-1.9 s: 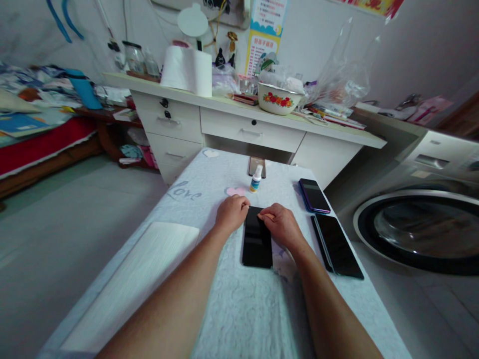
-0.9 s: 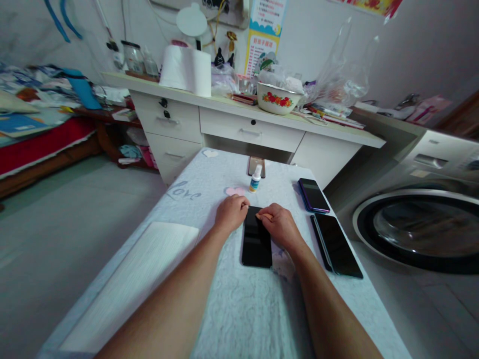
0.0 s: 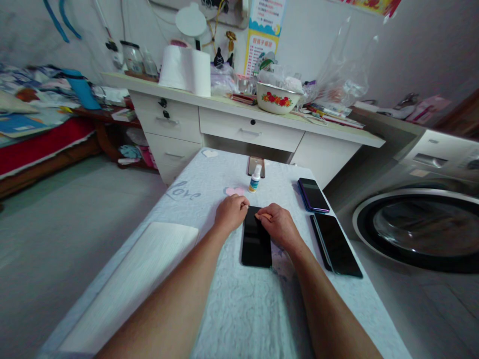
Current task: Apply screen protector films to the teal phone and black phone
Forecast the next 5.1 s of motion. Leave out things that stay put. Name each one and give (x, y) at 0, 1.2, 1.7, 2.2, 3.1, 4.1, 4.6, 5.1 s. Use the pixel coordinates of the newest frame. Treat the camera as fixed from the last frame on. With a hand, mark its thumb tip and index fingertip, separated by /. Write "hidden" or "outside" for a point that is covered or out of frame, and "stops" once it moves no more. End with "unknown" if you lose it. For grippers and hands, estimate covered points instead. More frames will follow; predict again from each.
right hand: (260, 216)/(256, 217) (260, 216)/(256, 217) (260, 216)/(256, 217) (259, 216)/(255, 217) (261, 215)/(258, 216) (259, 214)/(256, 216) (253, 216)/(249, 217) (250, 226)/(246, 230)

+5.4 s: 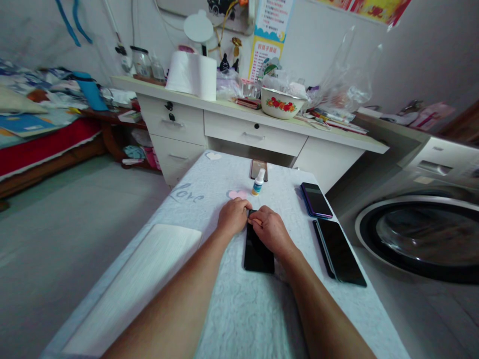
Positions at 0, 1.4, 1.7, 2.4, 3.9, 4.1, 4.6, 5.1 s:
right hand: (254, 221)/(248, 223) (273, 213)/(269, 217) (271, 214)/(268, 217) (255, 211)/(249, 211) (253, 211)/(248, 211) (256, 211)/(251, 213) (258, 211)/(252, 213) (265, 211)/(259, 214)

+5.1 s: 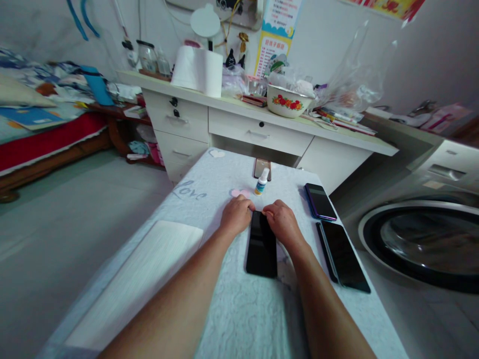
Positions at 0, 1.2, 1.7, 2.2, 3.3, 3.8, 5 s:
right hand: (268, 212)/(262, 214) (265, 218)/(260, 219) (270, 214)/(266, 216) (259, 215)/(253, 215) (258, 213)/(251, 212) (272, 213)/(266, 214) (258, 219)/(252, 221)

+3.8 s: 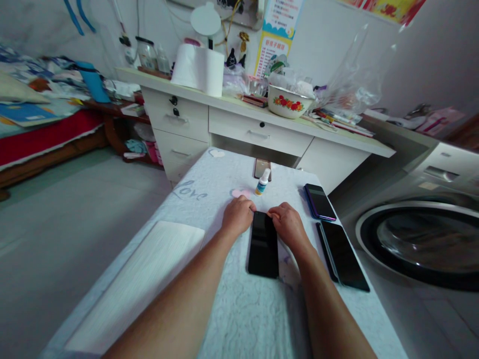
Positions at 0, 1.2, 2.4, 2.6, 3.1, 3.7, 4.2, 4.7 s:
right hand: (273, 214)/(267, 214) (260, 219)/(253, 221) (266, 222)/(260, 226) (258, 226)/(253, 231) (264, 217)/(259, 219) (278, 216)/(275, 218) (274, 223)/(270, 225) (259, 231)/(253, 234)

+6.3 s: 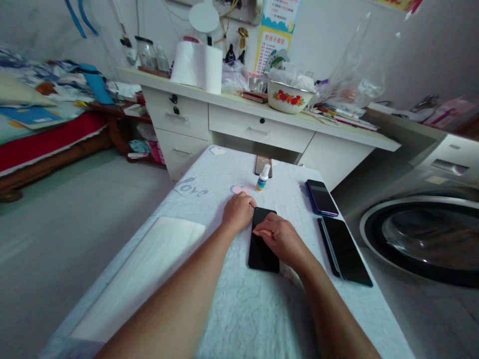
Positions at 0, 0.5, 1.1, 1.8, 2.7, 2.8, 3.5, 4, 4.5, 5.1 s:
right hand: (262, 231)/(254, 236) (273, 217)/(267, 217) (263, 241)/(257, 245) (267, 228)/(263, 230) (271, 249)/(268, 252) (271, 253)/(267, 257) (274, 220)/(269, 220) (277, 241)/(274, 242) (279, 245)/(277, 245) (280, 225)/(277, 226)

